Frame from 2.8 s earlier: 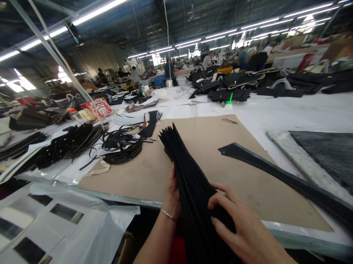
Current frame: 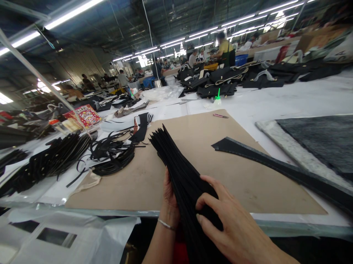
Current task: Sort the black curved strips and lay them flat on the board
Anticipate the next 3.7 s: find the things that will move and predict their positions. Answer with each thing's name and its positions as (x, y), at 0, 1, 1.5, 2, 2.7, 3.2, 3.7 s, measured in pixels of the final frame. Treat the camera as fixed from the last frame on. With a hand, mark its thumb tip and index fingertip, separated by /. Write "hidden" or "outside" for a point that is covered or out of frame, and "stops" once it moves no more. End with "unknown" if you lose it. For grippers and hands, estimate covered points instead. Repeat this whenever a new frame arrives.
right hand: (201, 215)/(198, 210) (202, 212)/(197, 211) (208, 213)/(195, 209) (208, 216)/(196, 209) (212, 218)/(197, 213) (208, 222)/(196, 216) (211, 219)/(198, 217)

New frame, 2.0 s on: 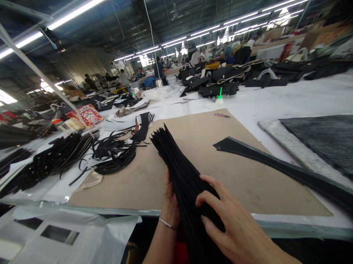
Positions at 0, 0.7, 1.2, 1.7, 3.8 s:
right hand: (210, 216)/(197, 209) (214, 218)/(199, 213) (210, 222)/(198, 216) (213, 219)/(200, 217) (201, 218)/(194, 216)

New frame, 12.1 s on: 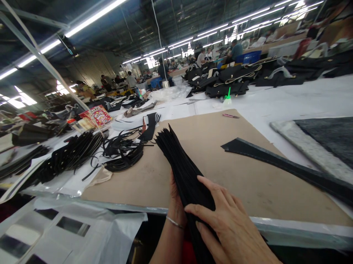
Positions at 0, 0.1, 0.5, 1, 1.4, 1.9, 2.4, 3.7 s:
bundle of black curved strips: (195, 198) (194, 198) (195, 195) (195, 194) (197, 196) (202, 198) (209, 190) (201, 118)
right hand: (205, 218)/(186, 211) (205, 218)/(188, 211) (207, 217)/(192, 205) (207, 214)/(195, 204) (209, 212)/(198, 205) (211, 210)/(207, 180) (228, 217)/(220, 182) (208, 116)/(207, 117)

